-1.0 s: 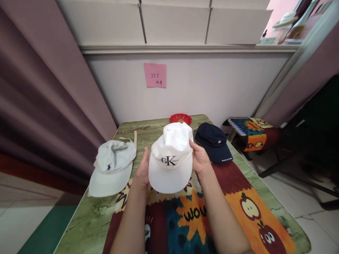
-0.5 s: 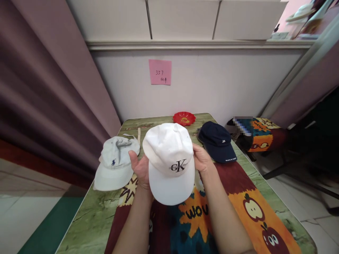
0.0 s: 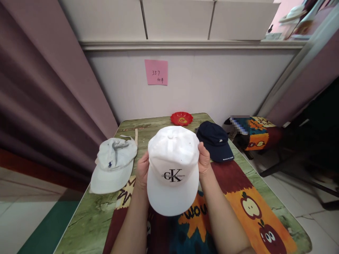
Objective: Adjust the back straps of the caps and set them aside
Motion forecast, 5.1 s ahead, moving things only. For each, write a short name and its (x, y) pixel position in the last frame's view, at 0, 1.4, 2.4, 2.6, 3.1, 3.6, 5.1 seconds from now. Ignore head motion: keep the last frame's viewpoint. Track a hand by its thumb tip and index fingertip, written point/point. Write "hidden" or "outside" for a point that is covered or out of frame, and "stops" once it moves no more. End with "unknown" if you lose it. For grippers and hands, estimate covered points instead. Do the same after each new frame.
white CK baseball cap: (173, 167) (173, 155) (172, 158) (173, 157) (171, 155) stops
left hand: (152, 148)/(162, 139) (155, 151)/(157, 150) (157, 152)/(158, 148) (165, 157)/(163, 155) (171, 159)/(168, 157) (168, 155)/(169, 150) (163, 150)/(161, 151)
right hand: (195, 141)/(186, 139) (190, 146)/(188, 144) (181, 151)/(178, 149) (185, 146)/(182, 146) (171, 155)/(173, 156) (173, 148)/(171, 149) (176, 146)/(175, 149)

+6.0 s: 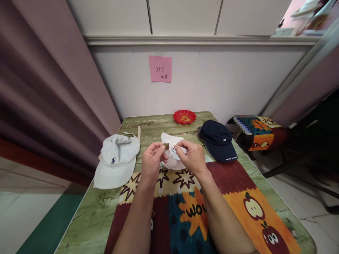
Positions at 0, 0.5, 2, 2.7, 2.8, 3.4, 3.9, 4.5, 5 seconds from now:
left hand: (167, 146)/(164, 146) (167, 146)/(165, 147) (164, 147)/(162, 148) (169, 149)/(167, 150) (170, 150)/(167, 150) (169, 150)/(167, 151) (171, 152)/(171, 144) (172, 154)/(170, 153) (165, 155)/(165, 157)
right hand: (176, 147)/(175, 150) (176, 148)/(175, 151) (180, 147)/(177, 149) (179, 148)/(178, 152) (178, 148)/(178, 152) (174, 153)/(174, 152) (173, 152)/(171, 153) (173, 152)/(171, 155) (185, 145)/(186, 150)

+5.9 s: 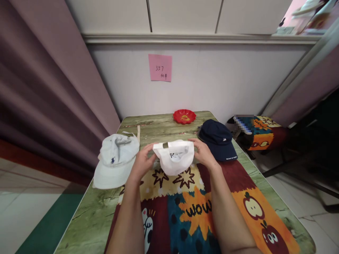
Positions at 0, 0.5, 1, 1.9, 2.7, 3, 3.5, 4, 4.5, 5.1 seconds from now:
white CK baseball cap: (174, 157) (168, 162) (174, 159) (175, 153) (201, 118) (219, 124) (221, 134) (218, 135) stops
left hand: (159, 153)/(161, 147) (144, 143)/(155, 139) (149, 141)/(164, 135) (148, 141)/(170, 136) (153, 139)/(165, 136) (158, 142)/(166, 140) (158, 143)/(164, 141) (153, 143)/(157, 142) (115, 154)/(105, 154) (108, 150)/(105, 152)
right hand: (189, 150)/(184, 146) (185, 142)/(183, 140) (197, 136)/(180, 136) (195, 134)/(175, 139) (212, 130)/(213, 126) (230, 134)/(227, 131) (236, 143)/(247, 148) (234, 138)/(237, 135) (213, 132)/(210, 132) (205, 132)/(202, 132)

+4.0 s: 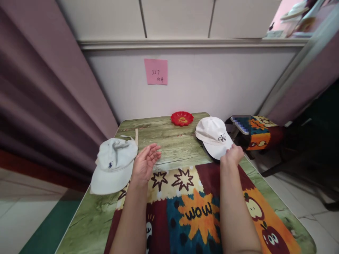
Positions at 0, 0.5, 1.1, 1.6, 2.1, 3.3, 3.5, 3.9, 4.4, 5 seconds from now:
pale blue-grey Polo baseball cap: (114, 164) (114, 164) (111, 161) (163, 151) (181, 164) (176, 147) (174, 153) (174, 158) stops
left hand: (151, 147)/(155, 145) (112, 159)/(102, 160) (105, 156)/(103, 158) (146, 146)/(144, 148) (155, 145)/(165, 146) (161, 152)/(160, 143) (162, 154)/(161, 149) (160, 161)/(167, 155) (172, 170)/(172, 163) (165, 154)/(167, 151)
right hand: (231, 139)/(234, 136) (210, 134)/(207, 134) (202, 135)/(199, 135) (182, 140)/(171, 141) (198, 135)/(180, 134) (189, 144)/(190, 137) (188, 149)/(186, 145) (179, 149)/(180, 150) (183, 146)/(184, 145) (183, 144)/(182, 142)

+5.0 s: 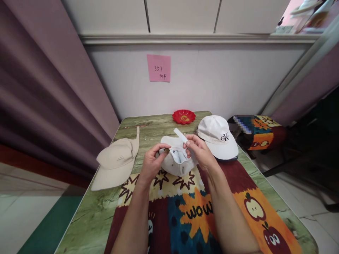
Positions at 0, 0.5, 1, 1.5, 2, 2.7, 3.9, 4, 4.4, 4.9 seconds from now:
right hand: (186, 142)/(185, 140) (174, 150)/(174, 151) (173, 148)/(173, 151) (182, 143)/(181, 144) (175, 148)/(176, 152) (175, 148)/(177, 153) (175, 152)/(175, 155) (174, 152)/(174, 155) (172, 149)/(172, 152) (173, 150)/(173, 152)

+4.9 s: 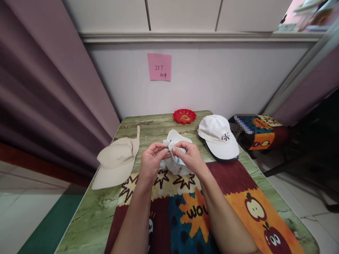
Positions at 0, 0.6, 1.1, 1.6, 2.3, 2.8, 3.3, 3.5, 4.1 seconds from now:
left hand: (171, 150)/(165, 148) (172, 151)/(170, 148) (169, 151)/(167, 149) (172, 153)/(170, 151) (169, 152)/(167, 150) (172, 155)/(170, 152) (165, 154)/(161, 158) (165, 156)/(162, 160) (165, 156)/(164, 159)
right hand: (173, 149)/(173, 152) (175, 151)/(176, 153) (178, 151)/(178, 153) (178, 148)/(177, 153) (180, 152)/(179, 155) (178, 152)/(177, 156) (182, 159)/(181, 160) (182, 153)/(182, 156) (179, 155)/(180, 157)

